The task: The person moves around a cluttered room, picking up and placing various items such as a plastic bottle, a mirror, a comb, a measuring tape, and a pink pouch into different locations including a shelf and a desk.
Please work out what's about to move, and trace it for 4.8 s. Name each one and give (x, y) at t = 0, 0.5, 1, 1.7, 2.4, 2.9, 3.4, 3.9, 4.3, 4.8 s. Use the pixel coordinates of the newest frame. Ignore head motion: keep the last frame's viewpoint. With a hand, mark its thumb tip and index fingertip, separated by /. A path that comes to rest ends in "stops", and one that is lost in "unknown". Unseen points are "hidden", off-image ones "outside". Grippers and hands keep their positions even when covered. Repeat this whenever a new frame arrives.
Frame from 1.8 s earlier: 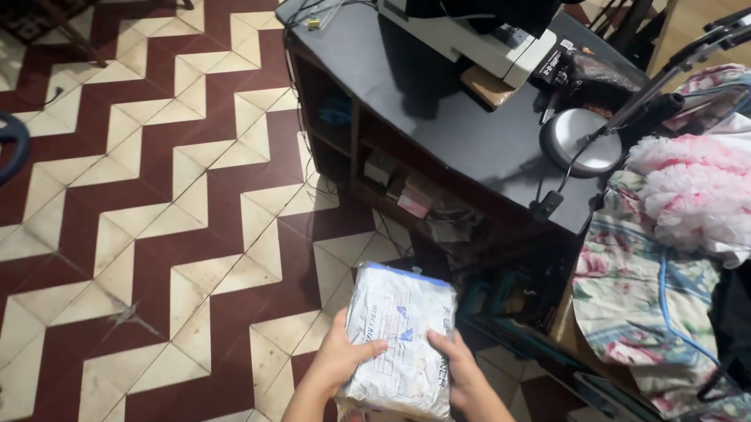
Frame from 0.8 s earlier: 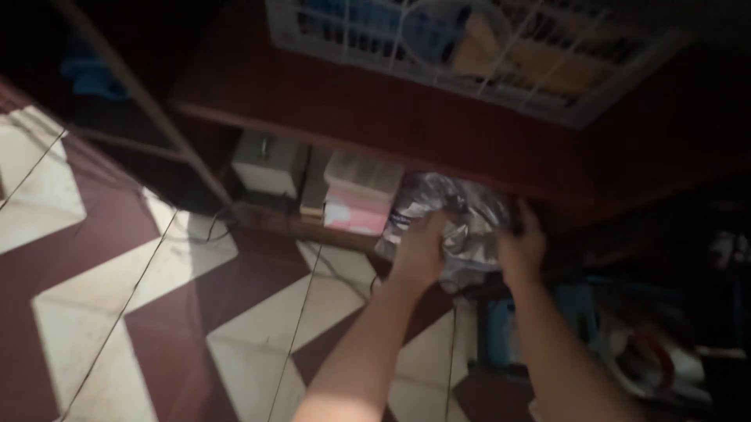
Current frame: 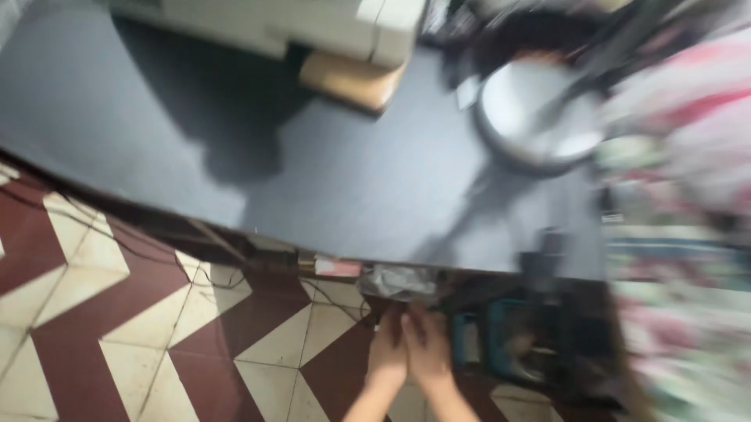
left hand: (408, 320)/(400, 303) (662, 392)/(629, 333) (749, 220)/outside outside/(746, 133) outside/(750, 293) outside outside/(741, 115) outside outside outside
right hand: (406, 320)/(413, 306) outside outside outside outside outside outside outside outside outside

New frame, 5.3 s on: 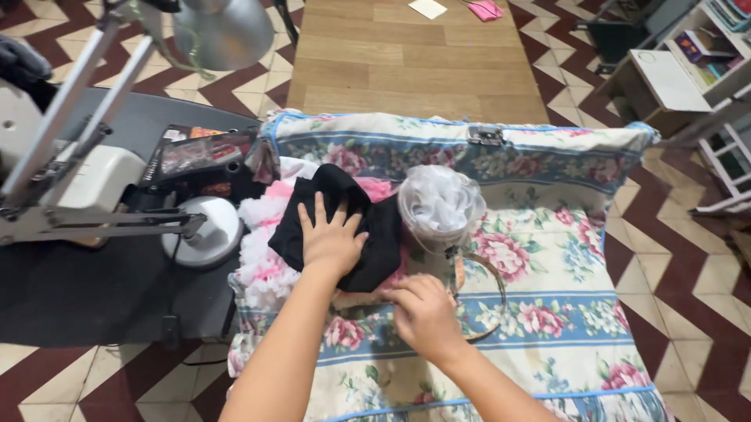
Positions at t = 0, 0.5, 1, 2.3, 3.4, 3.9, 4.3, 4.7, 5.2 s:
black garment with straps: (338, 202) (356, 223) stops
orange measuring tape: (467, 285) (444, 307) (455, 301) (469, 320) (470, 305) (483, 303) (478, 309) (488, 301) (479, 310)
left hand: (368, 234)/(362, 213) (443, 339)/(442, 294) (442, 306)/(448, 300) (484, 317)/(466, 301) (485, 314)/(473, 292) (502, 324)/(478, 286) (476, 312)/(460, 278) (468, 315)/(462, 289) (485, 325)/(477, 287)
right hand: (398, 304)/(385, 295) (459, 352)/(457, 346) (501, 336)/(505, 287) (517, 319)/(513, 300) (482, 296)/(476, 290) (481, 313)/(497, 308) (528, 282)/(520, 289) (560, 272)/(552, 263) (479, 330)/(481, 294)

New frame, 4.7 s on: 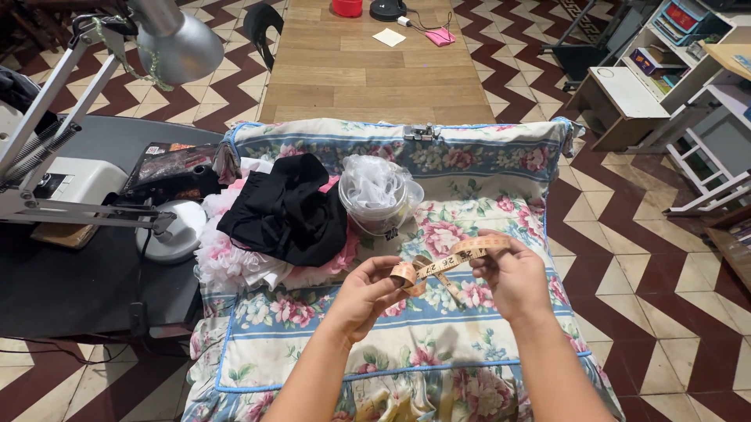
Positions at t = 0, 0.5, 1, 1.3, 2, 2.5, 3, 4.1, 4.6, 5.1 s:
orange measuring tape: (425, 271) (414, 277) (438, 274) (412, 239) (444, 282) (443, 302) (439, 308) (432, 318) (440, 299) (433, 310)
left hand: (402, 279)/(399, 259) (417, 288)/(413, 257) (392, 275)/(394, 244) (242, 225)/(239, 214) (450, 295)/(426, 232) (446, 247)/(434, 221) (442, 243)/(442, 218) (417, 270)/(430, 264) (435, 266)/(440, 251) (427, 230)/(429, 235)
right hand: (488, 242)/(482, 235) (414, 295)/(419, 264) (487, 271)/(497, 238) (571, 250)/(585, 241) (439, 244)/(431, 231) (465, 225)/(464, 219) (444, 243)/(439, 232) (426, 271)/(427, 274) (442, 262)/(433, 264) (451, 253)/(438, 236)

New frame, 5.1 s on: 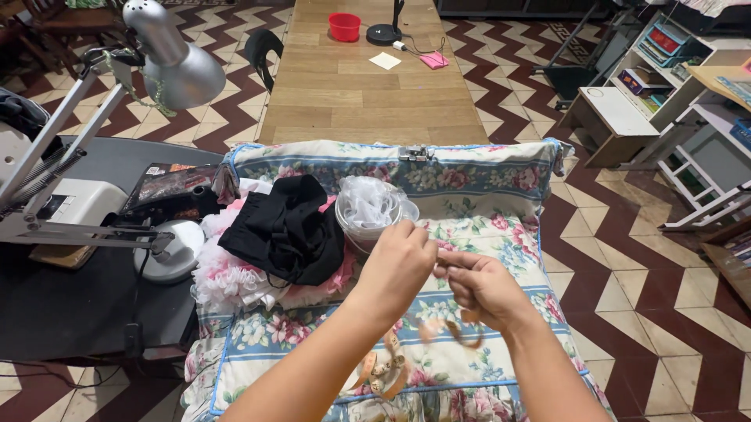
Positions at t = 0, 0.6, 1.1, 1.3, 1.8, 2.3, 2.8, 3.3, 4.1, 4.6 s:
orange measuring tape: (432, 328) (407, 345) (424, 307) (429, 300) (440, 309) (449, 309) (446, 311) (447, 313) (430, 327) (441, 313)
left hand: (424, 248)/(426, 253) (428, 263)/(434, 260) (437, 207)/(435, 206) (433, 211)/(441, 181) (426, 224)/(427, 221) (444, 226)/(450, 218) (453, 246)/(464, 233) (455, 257)/(467, 237) (429, 233)/(439, 232) (447, 235)/(454, 220)
right hand: (448, 271)/(436, 254) (424, 270)/(420, 268) (430, 206)/(432, 215) (449, 200)/(433, 201) (429, 210)/(429, 222) (433, 224)/(433, 232) (447, 243)/(434, 237) (460, 254)/(446, 251) (424, 240)/(429, 242) (448, 230)/(440, 238)

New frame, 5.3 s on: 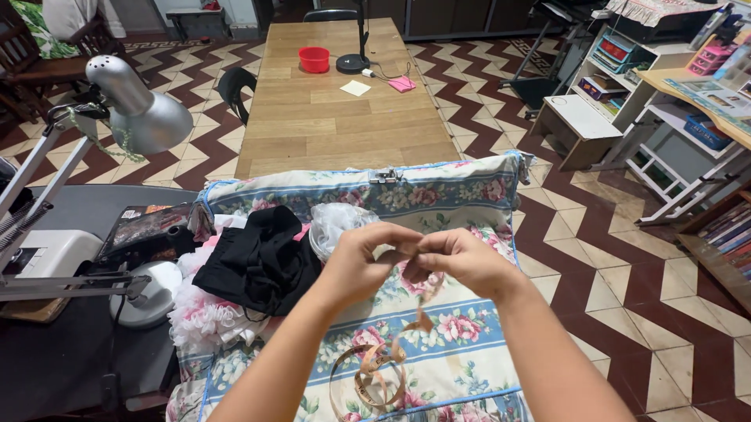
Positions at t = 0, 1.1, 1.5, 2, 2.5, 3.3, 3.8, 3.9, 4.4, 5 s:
orange measuring tape: (405, 334) (383, 350) (377, 342) (379, 345) (374, 347) (378, 343) (393, 350) (396, 343) (396, 351) (401, 348)
left hand: (405, 253)/(423, 235) (393, 238)/(394, 237) (388, 275)/(394, 265) (400, 265)/(403, 250) (409, 288)/(412, 268) (426, 277)/(426, 251) (400, 260)/(409, 258) (416, 279)/(421, 250) (401, 260)/(406, 261) (399, 265)/(400, 267)
right hand: (414, 261)/(403, 258) (398, 248)/(404, 251) (390, 263)/(405, 272) (401, 261)/(393, 263) (413, 274)/(397, 268) (431, 273)/(407, 264) (405, 263)/(402, 268) (424, 265)/(406, 254) (400, 263)/(402, 271) (394, 267)/(397, 272)

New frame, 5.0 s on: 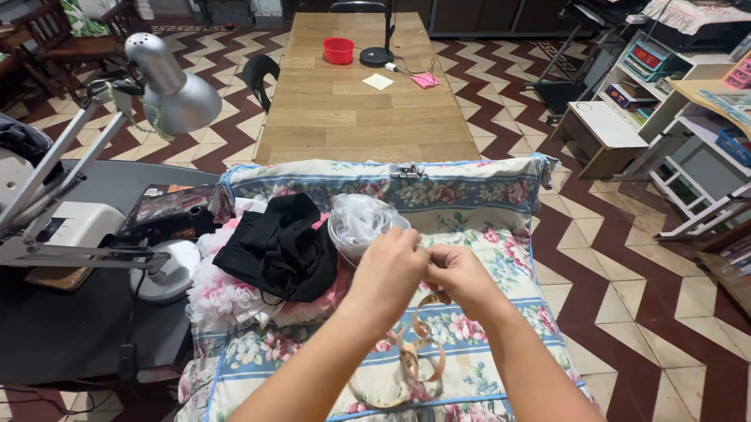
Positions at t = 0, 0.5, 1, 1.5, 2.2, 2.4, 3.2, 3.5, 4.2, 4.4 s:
orange measuring tape: (413, 343) (420, 344) (413, 333) (437, 339) (449, 329) (454, 349) (456, 328) (455, 338) (458, 336) (458, 332)
left hand: (417, 260)/(418, 262) (428, 260)/(420, 267) (439, 262)/(439, 240) (447, 276)/(459, 255) (447, 274)/(447, 244) (421, 263)/(426, 258) (427, 268)/(434, 251) (425, 274)/(434, 264) (402, 272)/(402, 268) (433, 277)/(436, 263)
right hand: (411, 262)/(413, 268) (426, 265)/(428, 268) (437, 257)/(426, 270) (453, 263)/(442, 268) (450, 257)/(437, 266) (431, 254)/(429, 267) (435, 265)/(427, 276) (426, 266)/(424, 271) (411, 271)/(409, 273) (444, 267)/(426, 277)

